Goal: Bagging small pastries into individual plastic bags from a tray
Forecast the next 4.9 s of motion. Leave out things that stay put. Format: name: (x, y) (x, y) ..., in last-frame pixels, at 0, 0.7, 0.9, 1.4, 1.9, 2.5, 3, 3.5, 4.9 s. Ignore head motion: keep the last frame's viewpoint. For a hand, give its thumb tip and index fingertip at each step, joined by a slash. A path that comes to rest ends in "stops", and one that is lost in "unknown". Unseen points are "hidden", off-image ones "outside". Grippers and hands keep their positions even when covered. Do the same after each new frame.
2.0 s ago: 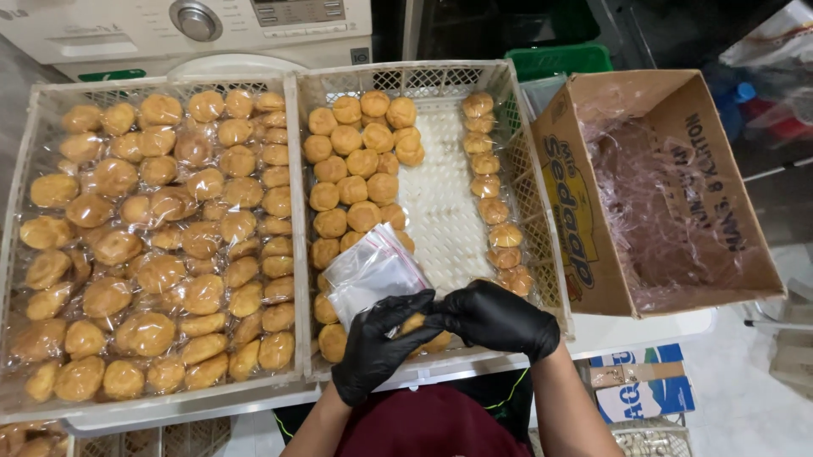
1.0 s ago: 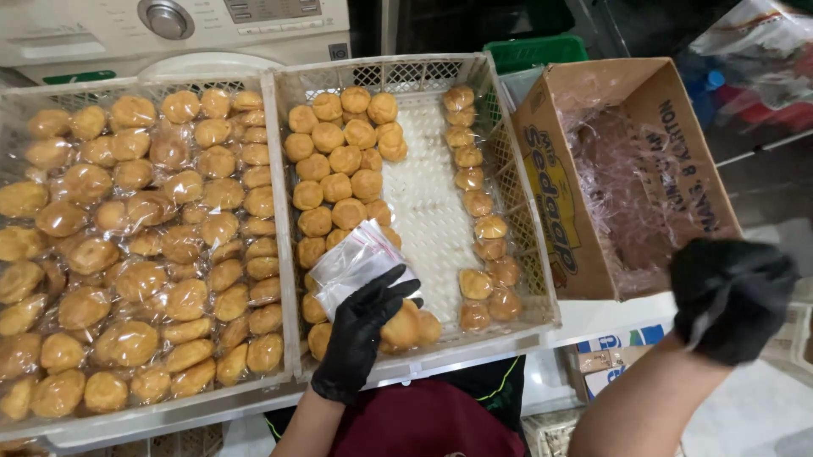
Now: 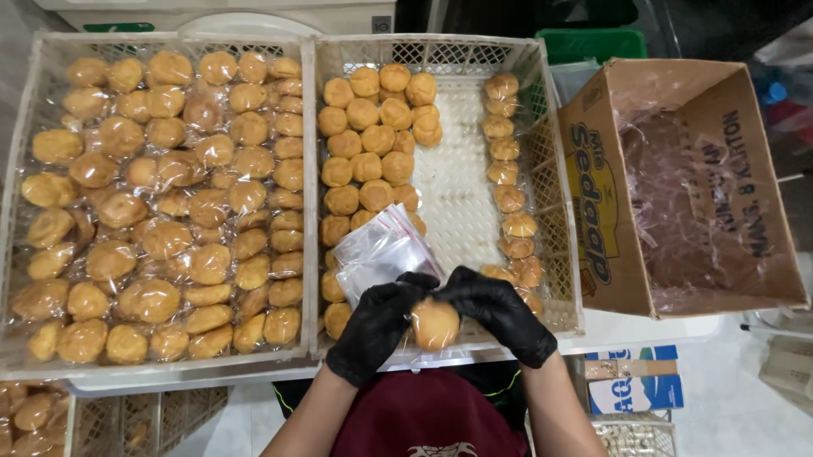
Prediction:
golden pastry in clear bag: (434, 324) (491, 278) (477, 266) stops
round golden pastry: hidden (443, 318) (443, 318) (440, 316) (468, 299) (438, 261) (438, 283) (435, 302) (434, 312)
single clear plastic bag: hidden hidden hidden hidden hidden (406, 275) (406, 299) (426, 306) (434, 315)
left hand: (418, 290)/(416, 278) (392, 268)/(376, 238) (385, 269)/(369, 252) (377, 266)/(392, 247) (388, 274)/(391, 258) (418, 285)/(421, 265) (437, 306)/(423, 272) (445, 311)/(441, 280) (439, 300)/(445, 260)
right hand: (453, 304)/(439, 299) (491, 272)/(488, 262) (471, 272)/(472, 261) (446, 334)/(443, 298) (463, 317)/(464, 285) (445, 258)/(460, 243) (449, 299)/(448, 273) (458, 305)/(448, 287) (748, 228)/(738, 242)

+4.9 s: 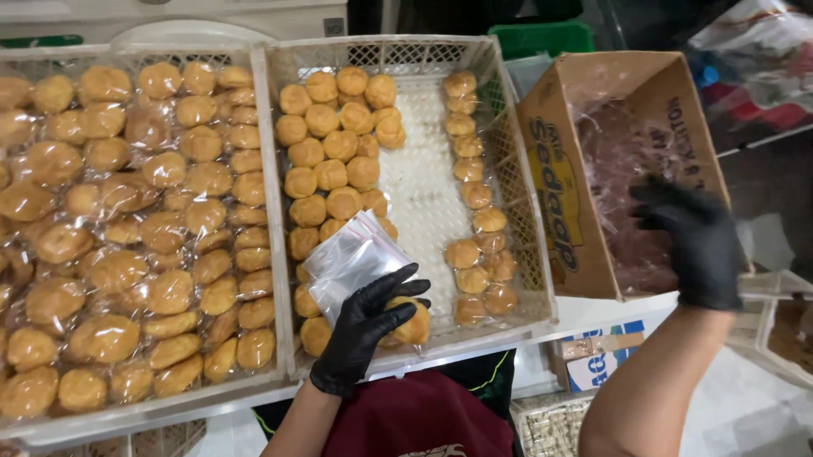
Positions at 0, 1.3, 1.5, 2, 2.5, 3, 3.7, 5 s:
round golden pastry: (408, 322) (397, 329) (417, 274) (447, 278) (469, 282) stops
stack of clear plastic bags: (356, 264) (356, 264) (356, 264) (366, 285) (365, 282) (364, 269) (374, 288) (306, 282)
single clear plastic bag: (408, 325) (396, 325) (413, 274) (445, 278) (469, 282) stops
left hand: (411, 309)/(414, 267) (395, 341)/(384, 316) (384, 288)/(382, 264) (365, 260)/(334, 234) (368, 265)/(343, 245) (364, 270)/(345, 255) (400, 291)/(374, 273) (336, 322)/(318, 293)
right hand: (693, 210)/(685, 224) (420, 316)/(416, 297) (424, 273)/(428, 258) (419, 260)/(421, 237) (382, 299)/(395, 247) (400, 263)/(416, 225) (367, 268)/(390, 252) (385, 217)/(393, 213)

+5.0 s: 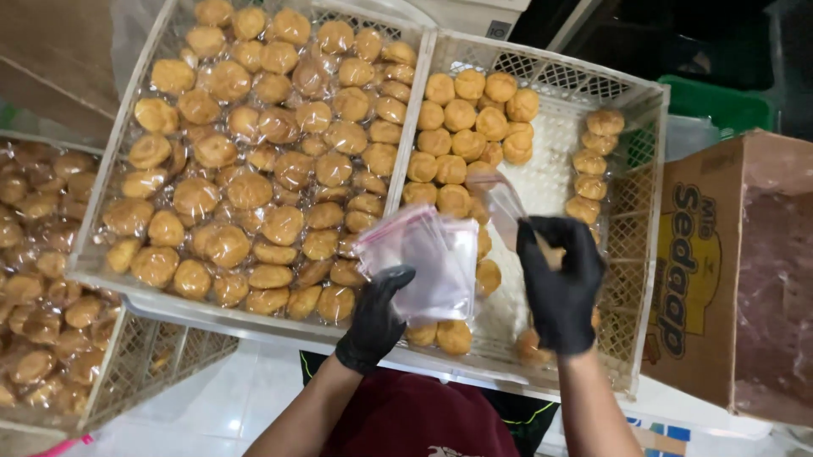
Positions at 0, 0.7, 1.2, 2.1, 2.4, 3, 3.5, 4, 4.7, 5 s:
stack of clear plastic bags: (417, 263) (454, 271) (449, 301) (493, 339) (506, 358) (483, 341) (527, 240) (491, 288) (446, 300) (454, 296)
left hand: (418, 308)/(412, 274) (469, 319)/(437, 270) (467, 323)/(432, 261) (495, 302)/(510, 265) (483, 340)/(493, 303) (508, 270)/(496, 205) (466, 243)/(465, 199) (454, 275)/(441, 244) (403, 293)/(411, 278) (419, 286)/(425, 274)
right hand: (514, 229)/(525, 228) (483, 291)/(497, 259) (479, 297)/(485, 275) (485, 303)/(481, 280) (486, 309)/(481, 282) (472, 321)/(474, 272) (513, 256)/(524, 228) (477, 286)/(480, 259) (490, 263)/(501, 253) (472, 284)/(494, 260)

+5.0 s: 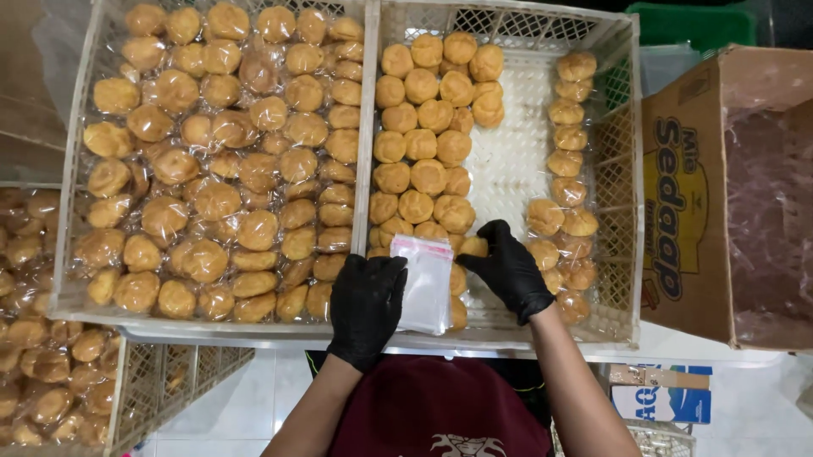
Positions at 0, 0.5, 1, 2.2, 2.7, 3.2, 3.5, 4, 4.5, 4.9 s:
round golden pastry: (474, 250) (441, 286) (462, 272) (476, 254) (482, 271) (475, 286) (483, 288) (487, 291) (505, 282) (495, 290)
single clear plastic bag: hidden hidden hidden (441, 274) (442, 285) (446, 296) (447, 299) (454, 297) (478, 290) (479, 294)
left hand: (402, 272)/(405, 259) (399, 274)/(403, 259) (399, 270)/(401, 253) (457, 280)/(448, 260) (471, 294)/(458, 262) (477, 303)/(465, 267) (483, 310)/(471, 272) (485, 310)/(481, 273) (501, 303)/(497, 263) (505, 306)/(496, 268)
right hand: (458, 261)/(479, 233) (442, 267)/(432, 253) (459, 263)/(462, 240) (474, 270)/(493, 234) (479, 279)/(490, 263) (489, 298)/(486, 275) (485, 299)/(486, 266) (491, 305)/(487, 279) (514, 291)/(517, 261) (518, 297)/(509, 280)

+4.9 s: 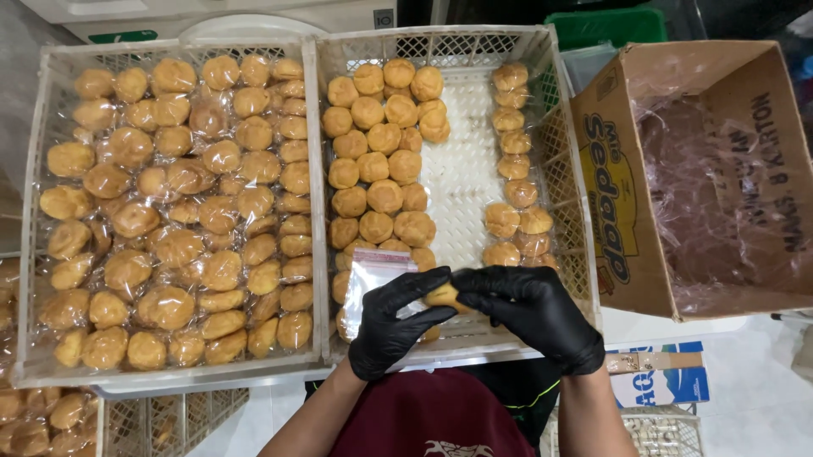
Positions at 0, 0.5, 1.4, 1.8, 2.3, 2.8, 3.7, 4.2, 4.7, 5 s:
round golden pastry: (445, 296) (429, 291) (445, 324) (443, 313) (446, 305) (447, 358) hidden hidden (499, 223) (499, 223)
round golden pastry: (434, 127) (434, 127) (434, 127) (434, 127) (434, 127) (434, 127) (428, 128) (432, 205) (414, 310) (404, 308)
single clear plastic bag: (429, 302) (421, 296) (446, 320) (442, 315) (450, 303) (448, 363) hidden hidden (499, 223) (499, 223)
left hand: (456, 311)/(442, 275) (445, 309)/(427, 268) (466, 312)/(466, 267) (455, 305)/(459, 265) (442, 274)/(450, 255) (441, 332)/(430, 309) (365, 287)/(344, 272) (375, 287)/(359, 259) (366, 288)/(352, 255) (352, 286)/(352, 263)
right hand: (465, 300)/(454, 285) (457, 295)/(447, 276) (481, 267)/(478, 273) outside (478, 321)/(488, 303) (460, 332)/(458, 327) (426, 151)/(434, 114) (408, 232)/(430, 175) (414, 322)/(409, 285) (394, 326)/(398, 287)

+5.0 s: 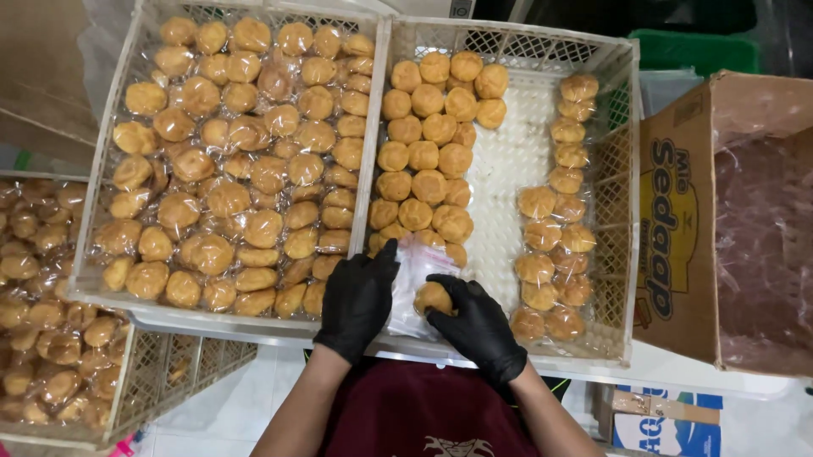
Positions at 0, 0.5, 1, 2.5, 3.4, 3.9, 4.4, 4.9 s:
round golden pastry: (433, 300) (457, 277) (467, 263) (466, 301) (453, 321) (462, 328) (472, 330) (473, 307)
single clear plastic bag: hidden (420, 264) (422, 278) (446, 308) (454, 318) (467, 322) (474, 331) (473, 309)
left hand: (389, 267)/(393, 245) (413, 267)/(410, 250) (425, 285)/(431, 274) (480, 322)/(468, 277) (471, 321)/(472, 290) (479, 308)/(482, 269) (482, 309)/(492, 275) (469, 291)/(478, 253)
right hand: (422, 314)/(430, 277) (457, 287)/(468, 247) (463, 273)/(489, 230) (473, 312)/(473, 290) (471, 311)/(461, 304) (484, 275)/(496, 270) (772, 334)/(766, 331) (650, 326)/(635, 322)

